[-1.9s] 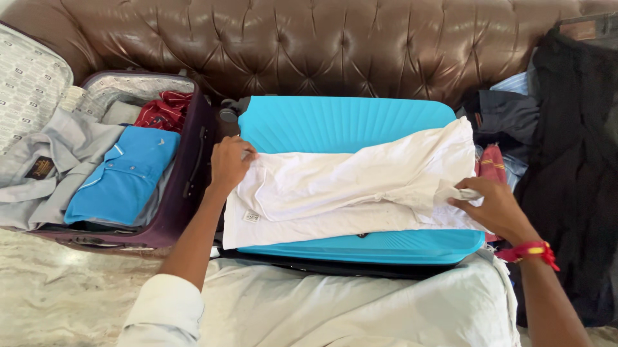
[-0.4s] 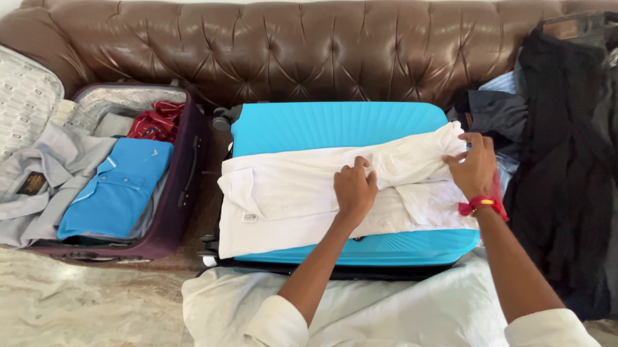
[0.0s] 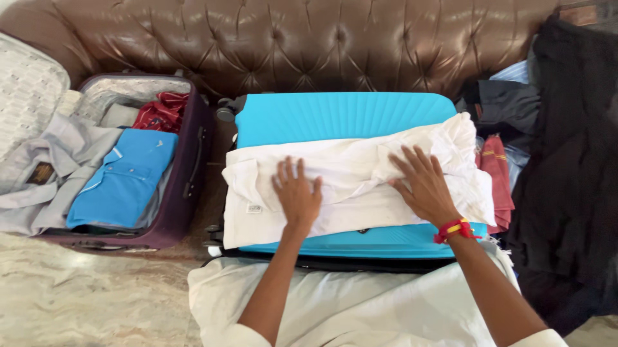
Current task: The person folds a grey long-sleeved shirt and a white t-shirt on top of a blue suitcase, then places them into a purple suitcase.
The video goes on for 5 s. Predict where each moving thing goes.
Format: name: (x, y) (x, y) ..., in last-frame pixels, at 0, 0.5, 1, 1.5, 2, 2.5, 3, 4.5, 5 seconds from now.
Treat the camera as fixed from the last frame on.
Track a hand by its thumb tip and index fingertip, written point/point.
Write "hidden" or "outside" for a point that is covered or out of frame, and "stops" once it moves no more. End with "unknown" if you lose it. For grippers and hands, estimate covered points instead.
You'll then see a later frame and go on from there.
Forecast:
white t-shirt: (357, 187) (363, 185) (364, 187) (374, 183) (384, 185) (387, 182) (384, 182) (392, 182) (403, 179)
left hand: (319, 176)/(299, 159) (232, 199)/(216, 206) (242, 202)/(228, 203) (297, 190)/(279, 167) (280, 185)/(274, 170) (282, 135)/(281, 122) (298, 232)/(281, 196) (310, 176)/(294, 138) (347, 171)/(345, 148)
right hand: (392, 182)/(395, 155) (393, 183)/(397, 155) (337, 209)/(340, 182) (335, 208)/(338, 181) (338, 207)/(341, 180) (337, 206)/(340, 180) (340, 205)/(347, 175) (362, 181)/(375, 160) (379, 177)/(389, 156)

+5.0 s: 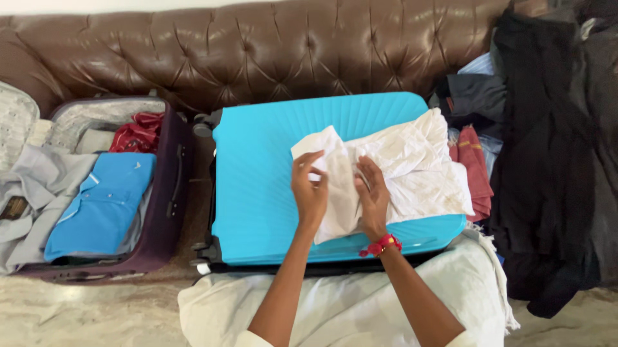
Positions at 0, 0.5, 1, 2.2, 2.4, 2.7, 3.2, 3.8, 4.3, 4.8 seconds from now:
white t-shirt: (381, 179) (383, 178) (333, 184) (369, 174) (370, 175) (373, 173) (371, 175) (359, 193) stops
left hand: (327, 177)/(323, 155) (316, 176)/(304, 152) (237, 210)/(231, 192) (311, 134)/(308, 134) (339, 129)/(339, 125) (345, 151)/(345, 132) (331, 173)/(318, 151) (315, 194)/(292, 187) (319, 234)/(310, 224) (307, 224)/(300, 217)
right hand: (358, 180)/(366, 158) (327, 211)/(333, 184) (267, 257)/(260, 214) (341, 214)/(341, 207) (373, 211)/(382, 200) (386, 210)/(412, 199) (349, 206)/(364, 175) (381, 186)/(397, 175) (394, 225)/(402, 225) (427, 218)/(428, 219)

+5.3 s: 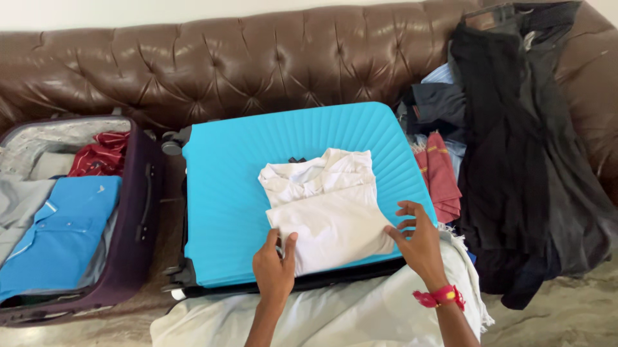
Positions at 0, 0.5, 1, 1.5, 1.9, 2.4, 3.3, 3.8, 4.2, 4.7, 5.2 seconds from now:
white t-shirt: (324, 210) (326, 209) (324, 199) (319, 200) (320, 202) (312, 209) (266, 225) (269, 224) (282, 221) (194, 232) (35, 226)
left hand: (294, 236)/(285, 238) (278, 207)/(273, 204) (296, 187)/(272, 169) (315, 206)/(285, 182) (291, 203)/(260, 198) (274, 206)/(274, 201) (248, 239)/(235, 231) (259, 245)/(218, 249) (261, 231)/(247, 235) (144, 250)/(141, 241) outside
right hand: (387, 227)/(402, 205) (363, 197)/(373, 185) (360, 172)/(375, 156) (326, 202)/(335, 175) (320, 209)/(332, 181) (290, 259)/(286, 212) (335, 216)/(349, 197) (285, 187)/(311, 168) (274, 194)/(284, 174) (199, 192)/(213, 176) (28, 182)/(20, 136)

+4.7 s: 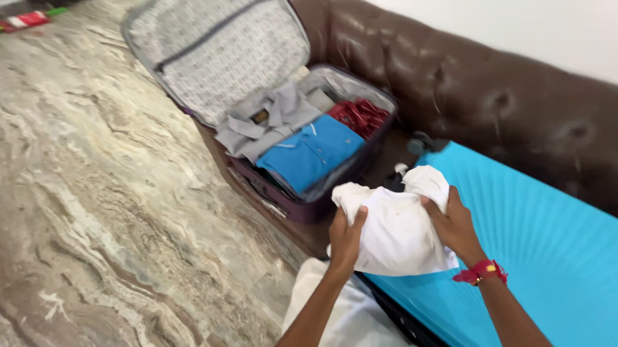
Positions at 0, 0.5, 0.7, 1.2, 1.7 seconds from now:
white t-shirt: (396, 224) (312, 140) (304, 148) stops
left hand: (364, 208)/(359, 198) (288, 147)/(262, 148) (281, 158)/(252, 149) (315, 156)/(289, 136) (311, 143)/(284, 129)
right hand: (423, 198)/(438, 194) (328, 112)/(345, 82) (324, 126)/(337, 101) (319, 136)/(326, 119) (316, 134)/(322, 113)

